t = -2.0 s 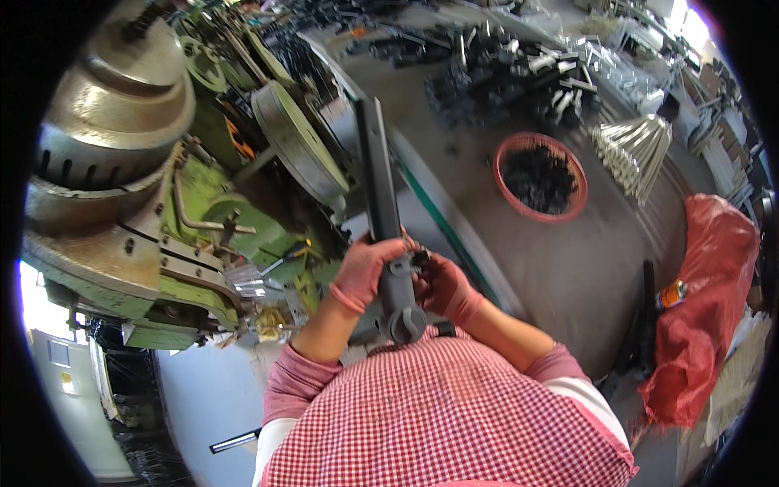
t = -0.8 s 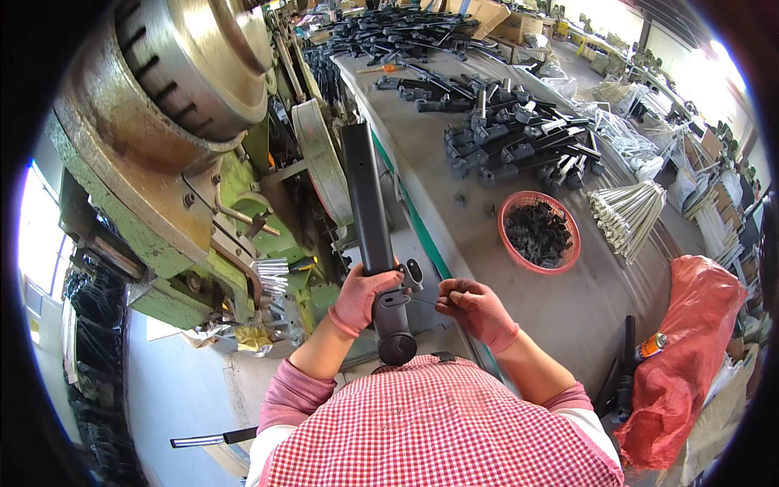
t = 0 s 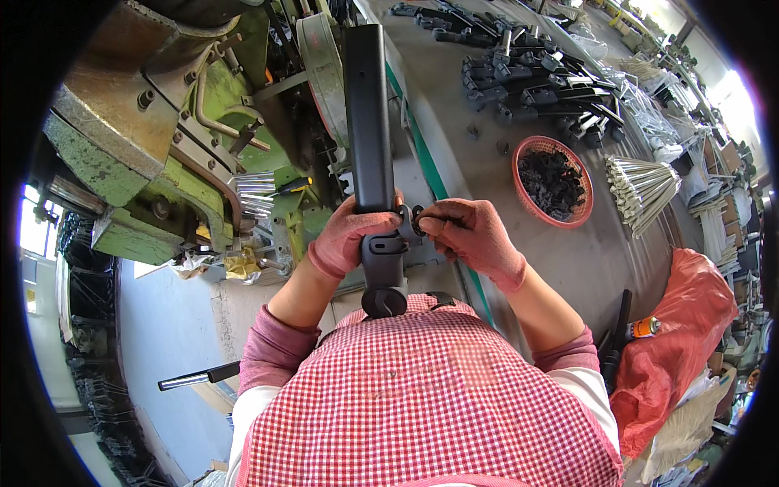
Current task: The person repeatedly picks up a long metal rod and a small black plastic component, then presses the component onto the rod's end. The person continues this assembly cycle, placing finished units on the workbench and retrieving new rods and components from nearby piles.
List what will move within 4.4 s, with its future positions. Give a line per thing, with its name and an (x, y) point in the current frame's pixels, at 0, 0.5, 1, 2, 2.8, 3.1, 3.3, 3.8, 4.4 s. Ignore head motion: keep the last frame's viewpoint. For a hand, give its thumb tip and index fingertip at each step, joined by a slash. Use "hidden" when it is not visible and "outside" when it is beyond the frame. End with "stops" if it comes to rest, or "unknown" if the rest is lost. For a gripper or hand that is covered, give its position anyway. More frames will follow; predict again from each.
long black metal tube with grey joint: (374, 177) (370, 177) (371, 178) (362, 227) (367, 231) (372, 227) (363, 229) (360, 235) (377, 215)
small black plastic clip: (413, 223) (407, 216) (409, 209) hidden (389, 238) (401, 235) (388, 237) (391, 225) (409, 235)
left hand: (389, 218)/(397, 203) (391, 208)/(394, 197) (394, 203)/(399, 197) (377, 229)/(377, 218) (382, 231)/(386, 229) (386, 222)/(389, 217) (377, 222)/(383, 218) (378, 240)/(376, 219) (395, 249)/(395, 233)
right hand: (427, 224)/(422, 229) (411, 238)/(412, 205) (410, 226)/(403, 197) (391, 236)/(386, 228) (384, 250)/(386, 243) (400, 246)/(402, 243) (388, 245)/(390, 246) (404, 223)/(391, 228) (415, 238)/(407, 230)

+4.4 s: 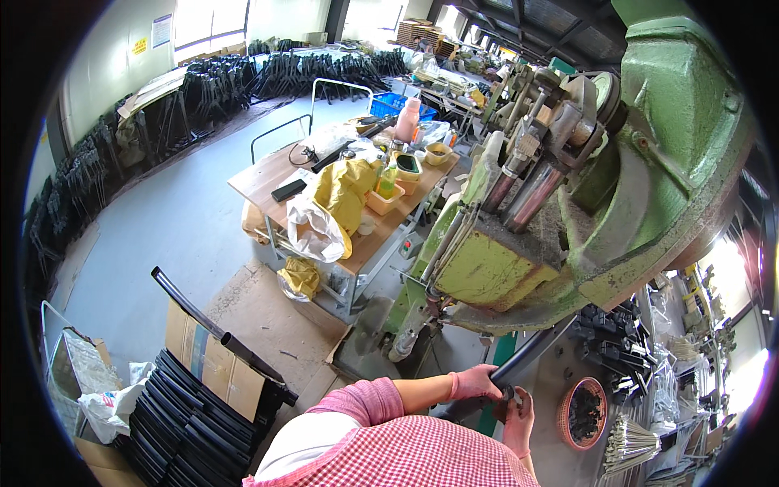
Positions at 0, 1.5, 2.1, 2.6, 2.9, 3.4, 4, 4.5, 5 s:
long black metal tube with grey joint: (505, 370) (483, 371) (476, 363) (458, 352) (458, 347) (446, 344) (469, 358) (505, 358) (505, 358)
small black plastic clip: (511, 396) hidden (485, 395) (469, 387) (467, 389) (462, 383) (478, 384) (502, 391) (502, 392)
left hand: (501, 399)/(504, 388) (489, 345)/(499, 365) (478, 344)/(485, 358) (465, 340)/(465, 349) (464, 345)/(464, 350) (450, 345)/(451, 345) (485, 359)/(479, 352) (514, 373)/(510, 364) (516, 374)/(517, 361)
right hand: (514, 400)/(512, 392) (500, 393)/(492, 394) (491, 387)/(488, 386) (450, 398)/(469, 388) (443, 399)/(460, 389) (440, 392)/(448, 379) (485, 385)/(472, 381) (503, 396)/(496, 392) (509, 395)/(504, 389)

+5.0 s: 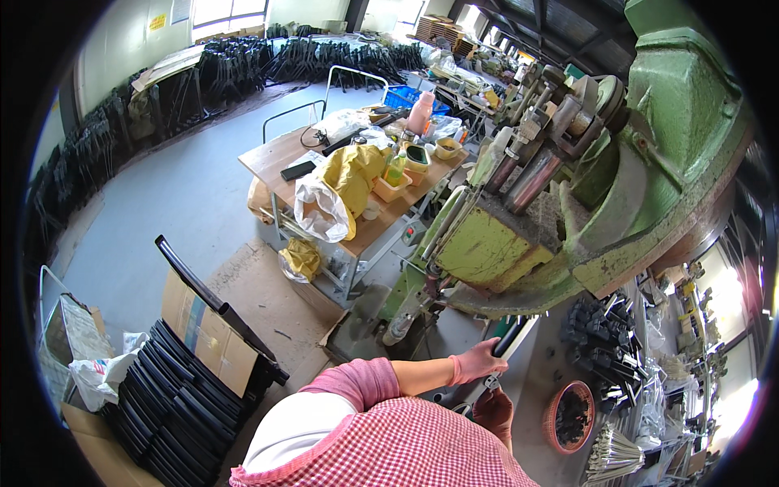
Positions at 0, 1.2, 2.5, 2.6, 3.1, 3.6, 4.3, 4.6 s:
long black metal tube with grey joint: (498, 349) (494, 359) (491, 348) (492, 348) (488, 352) (478, 356) (466, 367) (476, 365)
small black plastic clip: (492, 384) (482, 391) (476, 384) (478, 385) (492, 388) (486, 385) hidden hidden
left hand: (507, 366)/(509, 353) (501, 380)/(505, 367) (478, 375)/(479, 368) (480, 374)/(480, 368) (490, 364)/(491, 371) (487, 373)/(485, 368) (469, 393)/(466, 383) (466, 394)/(466, 379)
right hand: (498, 388)/(494, 381) (486, 385)/(480, 387) (486, 381)/(479, 373) (488, 382)/(480, 373) (494, 384)/(489, 385) (485, 391)/(484, 384) (467, 395)/(465, 394) (462, 386)/(457, 384)

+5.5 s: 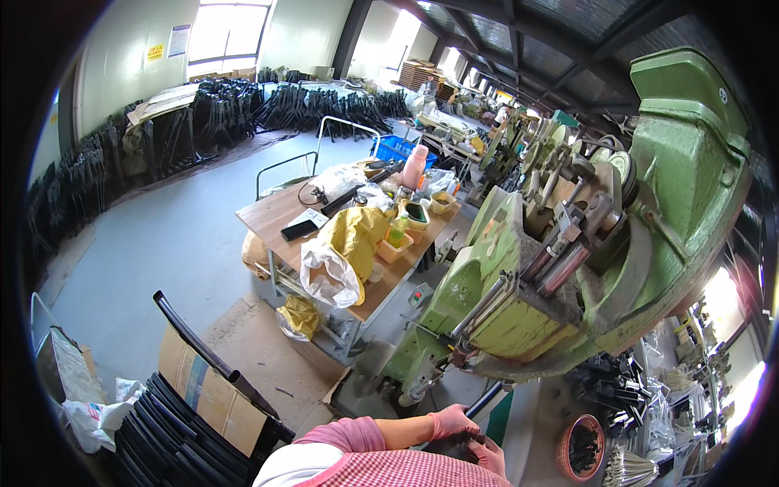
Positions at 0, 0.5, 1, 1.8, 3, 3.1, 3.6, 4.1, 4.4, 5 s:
long black metal tube with grey joint: (469, 414) (467, 414) (465, 413) (460, 409) (459, 409) (459, 409) (461, 405) (459, 407) (479, 416) (517, 423)
left hand: (479, 432)/(473, 423) (481, 421)/(476, 419) (480, 425)/(466, 412) (476, 422)/(470, 418) (473, 420)/(467, 417) (473, 420)/(468, 417) (476, 405)/(470, 409) (473, 411)/(466, 410) (488, 426)/(479, 406) (423, 174)/(437, 157)
right hand: (475, 442)/(472, 436) (477, 434)/(472, 432) (471, 440)/(470, 434) (474, 435)/(473, 430) (475, 434)/(472, 430) (475, 434)/(472, 431) (471, 436)/(468, 436) (477, 433)/(472, 430) (478, 424)/(463, 416) (502, 437)/(494, 435)

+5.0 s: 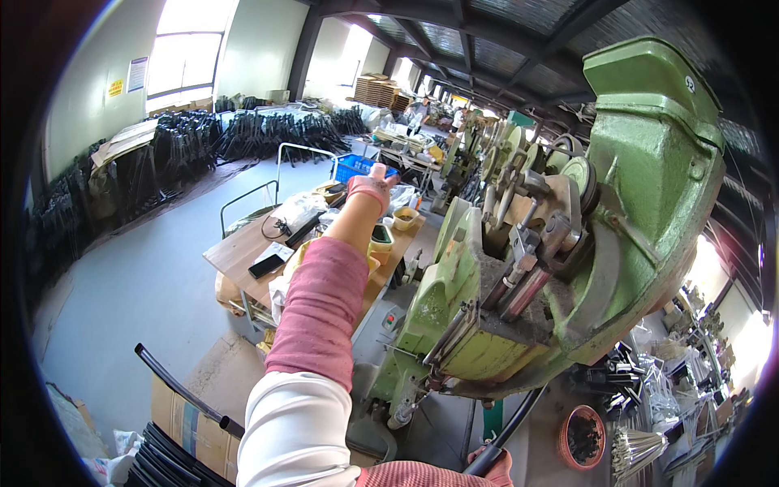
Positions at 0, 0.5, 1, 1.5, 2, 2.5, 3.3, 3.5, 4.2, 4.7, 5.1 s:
long black metal tube with grey joint: (509, 429) (504, 431) (499, 418) (493, 427) (499, 424) (484, 430) (443, 377) (427, 369) (412, 373) (395, 371) (391, 380)
small black plastic clip: hidden hidden hidden hidden (521, 449) (500, 458) hidden hidden hidden hidden hidden
left hand: (379, 200)/(391, 180) (360, 250)/(356, 239) (499, 428)/(499, 426) (504, 417)/(508, 426) (506, 418)/(509, 429) (493, 418)/(493, 429) (418, 411)/(424, 408) (415, 405)/(418, 394) (408, 367)/(415, 384) (400, 374)/(397, 381) (387, 377)/(390, 380)
right hand: (497, 444)/(489, 444) (501, 445)/(489, 444) (507, 431)/(503, 431) (541, 437)/(538, 440) (530, 452)/(525, 445) (501, 455)/(497, 453) (452, 402)/(447, 406) (443, 391)/(435, 395) (419, 409)/(429, 392) (415, 415)/(431, 395) (408, 419)/(425, 394)

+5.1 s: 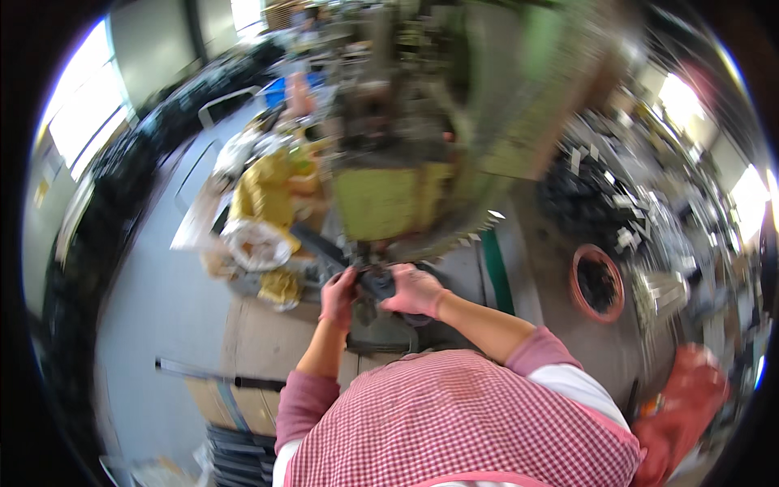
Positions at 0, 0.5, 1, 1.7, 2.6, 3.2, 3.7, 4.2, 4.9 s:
long black metal tube with grey joint: (355, 270) (444, 299) hidden hidden hidden hidden hidden hidden hidden
left hand: (351, 268)/(357, 270) (314, 304)/(324, 310) (342, 376)/(341, 381) (260, 368)/(255, 367) (245, 362)/(245, 365) (191, 281)/(182, 284) (192, 245)/(180, 249) stops
right hand: (384, 305)/(396, 273) (444, 318)/(447, 309) (583, 195)/(582, 199) (403, 311)/(412, 312) (376, 295)/(385, 299) (329, 270)/(338, 275) (318, 274)/(327, 278) (309, 261)/(317, 270) (314, 261)/(326, 279)

